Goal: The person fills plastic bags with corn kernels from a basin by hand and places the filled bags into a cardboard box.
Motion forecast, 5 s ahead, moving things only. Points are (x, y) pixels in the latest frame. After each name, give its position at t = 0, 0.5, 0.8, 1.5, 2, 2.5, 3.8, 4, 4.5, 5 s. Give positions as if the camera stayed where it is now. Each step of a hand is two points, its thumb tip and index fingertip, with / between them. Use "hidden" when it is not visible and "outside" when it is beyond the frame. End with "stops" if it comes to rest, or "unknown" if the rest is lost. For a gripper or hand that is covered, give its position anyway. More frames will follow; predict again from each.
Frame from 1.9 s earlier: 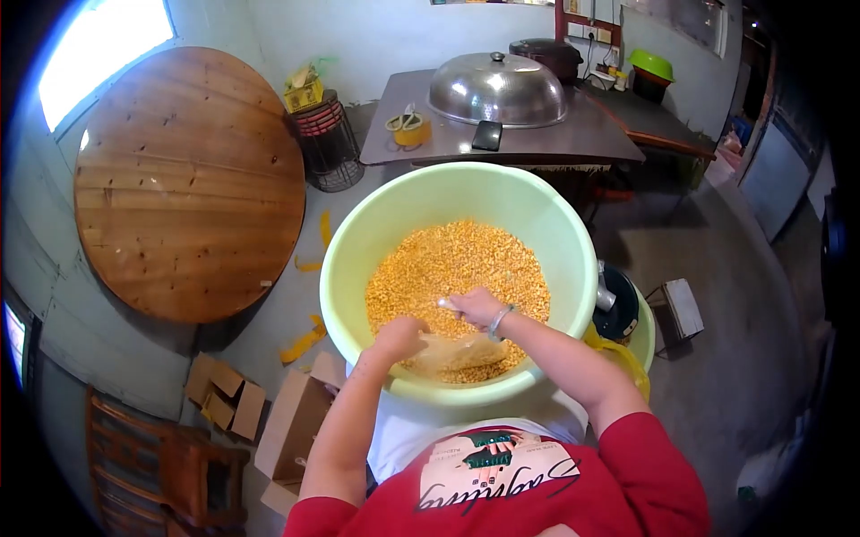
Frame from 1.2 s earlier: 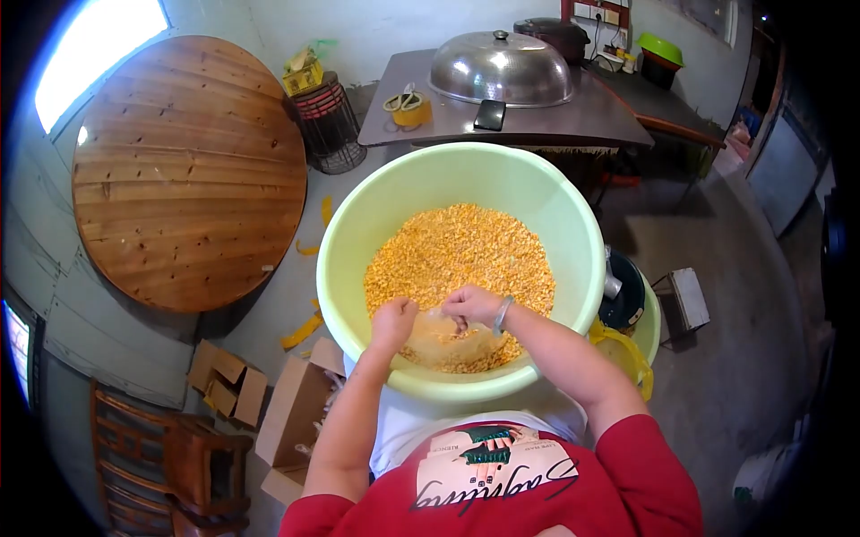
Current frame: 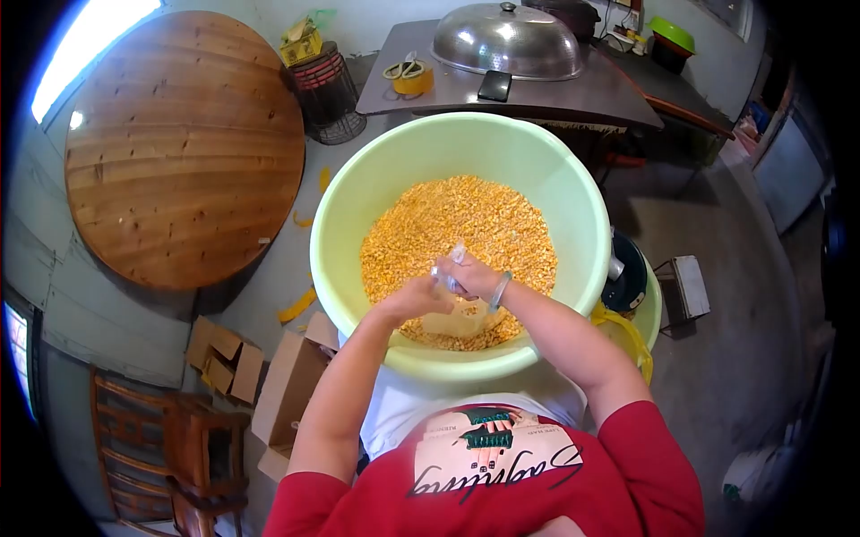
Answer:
left hand: (449, 304)/(449, 288) (443, 284)/(437, 273) (428, 269)/(425, 266) (443, 278)/(445, 273) (446, 285)/(453, 273) (428, 266)/(427, 262) (423, 267)/(428, 263) (432, 271)/(439, 265) (433, 313)/(425, 309) (465, 311)/(461, 293)
right hand: (439, 262)/(437, 281) (441, 265)/(441, 280) (442, 260)/(443, 281) (442, 277)/(439, 284) (451, 274)/(455, 271) (448, 270)/(447, 267) (447, 275)/(440, 273) (440, 282)/(441, 283) (455, 266)/(463, 275) (445, 275)/(451, 280)

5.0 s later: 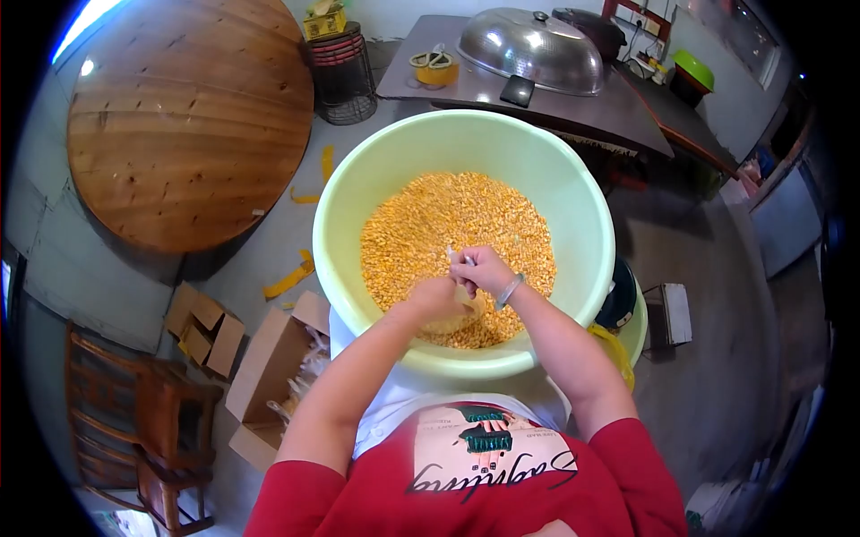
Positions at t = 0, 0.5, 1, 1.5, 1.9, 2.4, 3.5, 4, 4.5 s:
clear plastic bag of corn kernels: (451, 309) (455, 309) (474, 286) (359, 239) (212, 325) (280, 386) (306, 383) stops
left hand: (466, 307)/(462, 289) (456, 300)/(457, 300) (457, 291)/(456, 287) (350, 209)/(356, 210) (210, 290)/(215, 292) (273, 375)/(275, 373) (316, 380)/(312, 380) (309, 375)/(303, 373) (311, 383)/(305, 382)
right hand: (453, 268)/(458, 275) (473, 255)/(469, 251) (483, 287)/(482, 282) (487, 275)/(483, 262) (480, 279)/(475, 269) (479, 285)/(475, 276) (478, 295)/(476, 290) stops

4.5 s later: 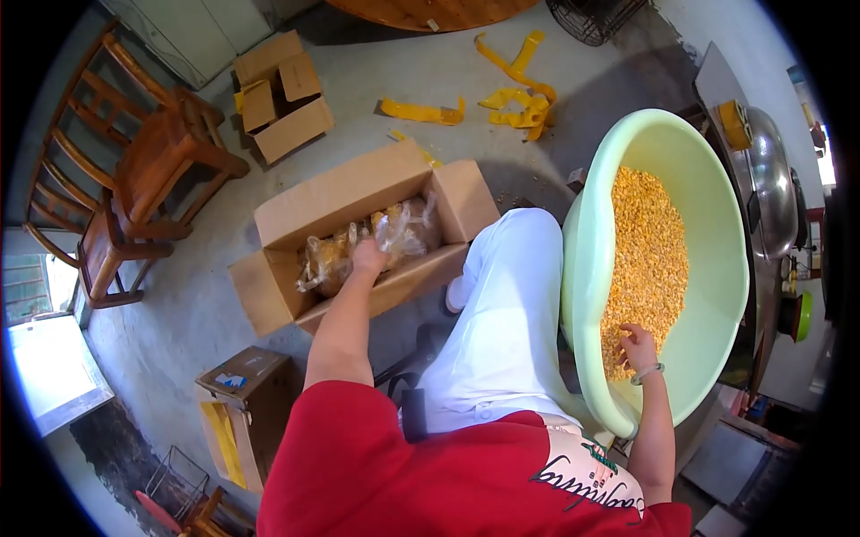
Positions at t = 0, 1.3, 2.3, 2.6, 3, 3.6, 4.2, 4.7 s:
left hand: (383, 254)/(375, 245) (359, 246)/(361, 251) (390, 299)/(378, 291) (393, 302)/(379, 302) (391, 296)/(377, 294) (604, 286)/(608, 262) (672, 394)/(689, 378) (627, 404)/(625, 393)
right hand: (624, 339)/(621, 328) (628, 338)/(625, 326) (631, 338)/(628, 325) (629, 341)/(627, 329) (629, 337)/(627, 326) (614, 376)/(604, 369) (678, 385)/(674, 379) (616, 444)/(616, 439)

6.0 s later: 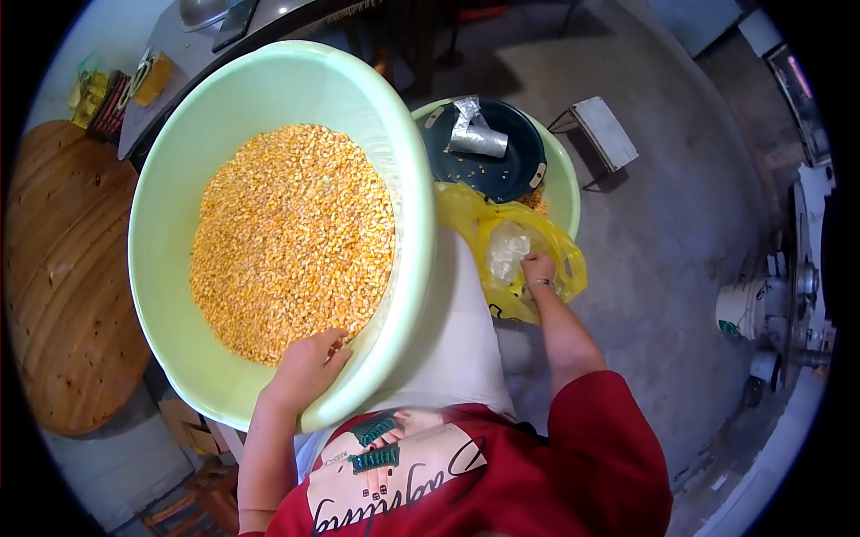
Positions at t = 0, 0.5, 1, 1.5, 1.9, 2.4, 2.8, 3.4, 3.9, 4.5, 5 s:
clear plastic bag: (509, 252) (525, 240) (492, 197) (184, 307) (219, 294) (230, 267) (220, 293) (217, 284) (229, 295) (222, 307) (205, 288)
left hand: (347, 353)/(343, 337) (338, 363)/(331, 347) (327, 363)/(322, 339) (180, 306)/(190, 290) (211, 298)/(210, 297) (236, 305)/(234, 302) (229, 303)/(231, 290) (207, 293)/(210, 287) (199, 294)/(208, 280) (196, 303)/(198, 288) (173, 299)/(168, 299)
right hand: (526, 263)/(528, 256) (553, 236)/(550, 234) (558, 210)/(558, 219) (223, 350)/(225, 349) (186, 268)/(194, 254) (211, 247)/(221, 251) (196, 284)/(218, 284) (210, 270)/(225, 276) (259, 255)/(247, 246) (233, 313)/(233, 306) (216, 264)/(231, 275)

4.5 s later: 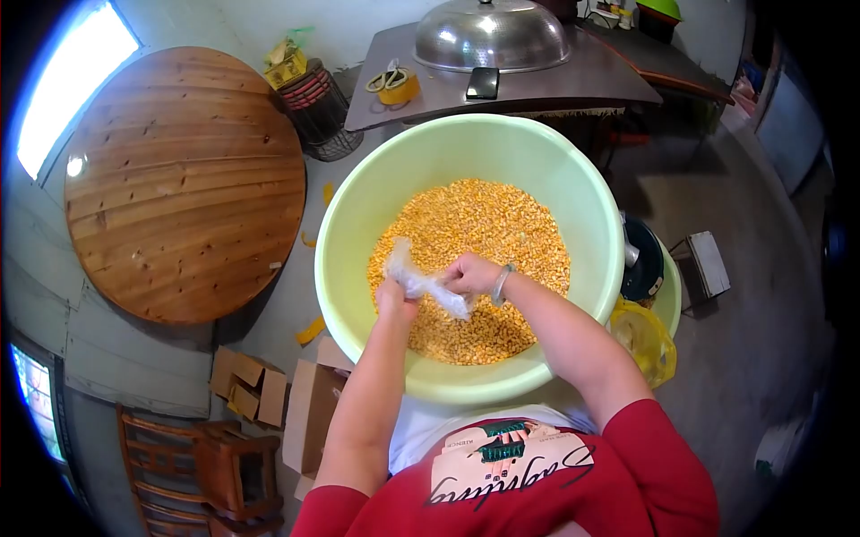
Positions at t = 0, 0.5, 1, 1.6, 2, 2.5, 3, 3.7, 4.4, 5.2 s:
clear plastic bag: (425, 283) (435, 258) (437, 268) (436, 277) (440, 282) (465, 270) (450, 285) (436, 262) (449, 268) (446, 285)
left hand: (396, 271)/(402, 262) (401, 252)/(380, 253) (425, 262)/(414, 246) (414, 253)/(425, 266) (423, 255)/(431, 268) (438, 275)/(435, 273) (423, 276)/(419, 282) (440, 267)/(433, 258) (410, 266)/(420, 261) (413, 266)/(418, 270)
right hand: (444, 289)/(439, 285) (460, 245)/(467, 259) (456, 258)/(470, 275) (455, 238)/(455, 254) (450, 258)/(449, 261) (523, 211)/(520, 214) (436, 277)/(434, 233) (451, 262)/(443, 266) (482, 232)/(481, 238) (460, 264)/(462, 273)

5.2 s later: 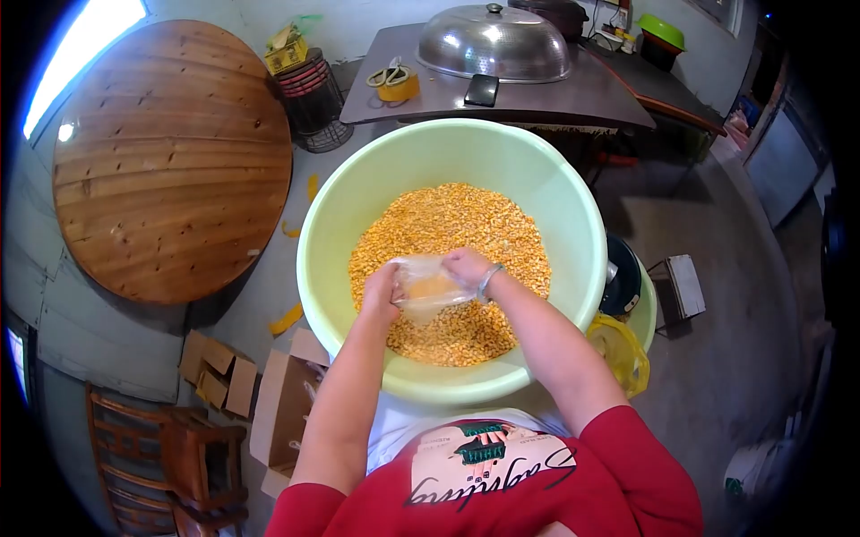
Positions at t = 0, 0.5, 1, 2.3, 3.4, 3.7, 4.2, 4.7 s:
clear plastic bag: (429, 285) (436, 285) (441, 305) (436, 288) (436, 311) (439, 310) (433, 312) (433, 314)
left hand: (397, 262)/(402, 267) (408, 266)/(415, 268) (432, 273)/(433, 278) (412, 292)/(410, 296) (415, 310)/(405, 306) (416, 300)/(407, 305) (412, 307)/(403, 308) (411, 311)/(405, 311)
right hand: (443, 265)/(445, 274) (457, 259)/(455, 253) (435, 278)/(427, 268) (450, 253)/(453, 248) (449, 293)/(441, 291) (482, 262)/(479, 254) (462, 294)/(473, 288) (454, 270)/(456, 277)

